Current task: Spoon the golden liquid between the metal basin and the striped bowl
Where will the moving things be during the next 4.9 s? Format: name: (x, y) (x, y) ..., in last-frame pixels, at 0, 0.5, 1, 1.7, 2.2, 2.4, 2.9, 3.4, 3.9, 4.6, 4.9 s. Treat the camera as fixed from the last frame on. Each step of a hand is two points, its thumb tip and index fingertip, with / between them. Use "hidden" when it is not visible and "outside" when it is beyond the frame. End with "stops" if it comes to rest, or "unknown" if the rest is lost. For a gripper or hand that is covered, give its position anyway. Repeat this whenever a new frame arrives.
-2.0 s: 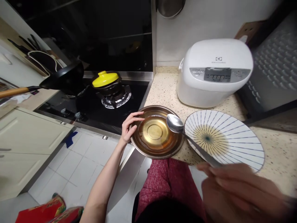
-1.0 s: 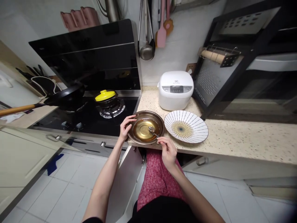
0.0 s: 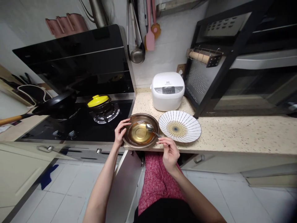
metal spoon: (156, 134) (171, 130) (173, 130) (172, 131) (161, 133) (155, 137) (153, 136) (152, 136) (153, 135) (170, 130) (176, 128)
right hand: (165, 143)/(159, 144) (180, 138)/(175, 138) (177, 139)/(172, 138) (173, 141)/(167, 140) (170, 143)/(164, 144) (163, 142)/(158, 145) (159, 141)/(155, 143) (161, 140)/(156, 143) (165, 141)/(159, 144) (183, 138)/(177, 139) (185, 137)/(179, 138)

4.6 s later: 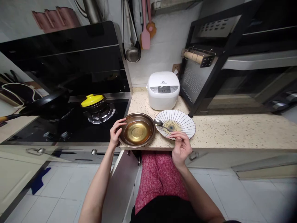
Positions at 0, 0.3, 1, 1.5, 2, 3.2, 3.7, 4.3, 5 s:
metal spoon: (165, 129) (171, 127) (168, 128) (164, 129) (150, 135) (148, 134) (150, 134) (169, 126) (172, 123)
right hand: (178, 136)/(172, 138) (180, 136)/(174, 136) (168, 141)/(161, 140) (174, 141)/(168, 141) (157, 140)/(153, 144) (157, 139)/(153, 142) (162, 139)/(156, 143) (181, 132)/(175, 133) (173, 130)/(168, 129)

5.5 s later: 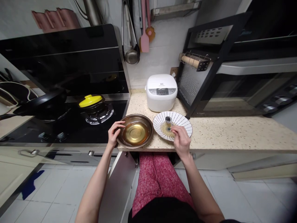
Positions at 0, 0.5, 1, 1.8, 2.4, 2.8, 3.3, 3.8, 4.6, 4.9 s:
metal spoon: (171, 125) (159, 130) (149, 135) (148, 135) (147, 135) (148, 136) (151, 134) (161, 129) (167, 127) (164, 129)
right hand: (174, 131)/(169, 131) (170, 139)/(164, 140) (156, 139)/(151, 141) (155, 139)/(151, 140) (155, 139)/(150, 141) (157, 140)/(152, 143) (162, 140)/(156, 143) (173, 136)/(168, 138) (168, 136)/(164, 135) (164, 138)/(159, 137)

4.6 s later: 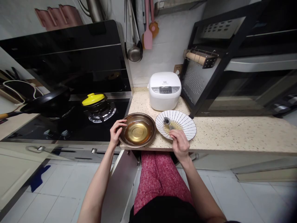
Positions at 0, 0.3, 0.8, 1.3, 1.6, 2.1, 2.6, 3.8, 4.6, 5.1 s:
metal spoon: (170, 126) (167, 128) (170, 126) (154, 134) (151, 135) (150, 136) (150, 135) (166, 128) (166, 129) (160, 131)
right hand: (171, 135)/(167, 135) (167, 138)/(161, 137) (176, 138)/(171, 137) (162, 141)/(157, 143) (158, 140)/(154, 143) (157, 140)/(153, 143) (159, 140)/(155, 142) (179, 136)/(173, 137) (167, 142)/(161, 141) (172, 143)/(166, 143)

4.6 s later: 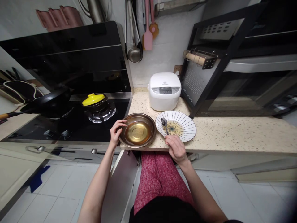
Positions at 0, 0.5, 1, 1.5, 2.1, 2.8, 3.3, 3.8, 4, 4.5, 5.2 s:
metal spoon: (166, 129) (160, 131) (151, 135) (150, 136) (149, 135) (156, 132) (169, 127) (169, 127) (167, 127) (168, 127) (156, 133)
right hand: (167, 142)/(161, 141) (172, 143)/(166, 143) (158, 141)/(154, 144) (157, 140)/(152, 143) (159, 140)/(154, 142) (169, 141)/(163, 142) (181, 136)/(175, 136) (172, 137)/(168, 137) (168, 139)/(163, 139) (172, 139)/(167, 138) (164, 142)/(159, 143)

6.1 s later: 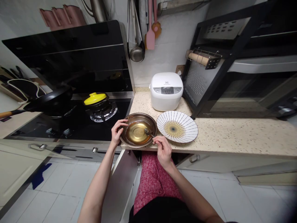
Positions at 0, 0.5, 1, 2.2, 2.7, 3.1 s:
metal spoon: (151, 136) (149, 135) (149, 136) (170, 129) (168, 130) (166, 128)
right hand: (158, 140)/(153, 143) (157, 140)/(153, 142) (158, 141)/(153, 144) (177, 141)/(172, 139) (169, 144)/(164, 144) (179, 141)/(173, 140)

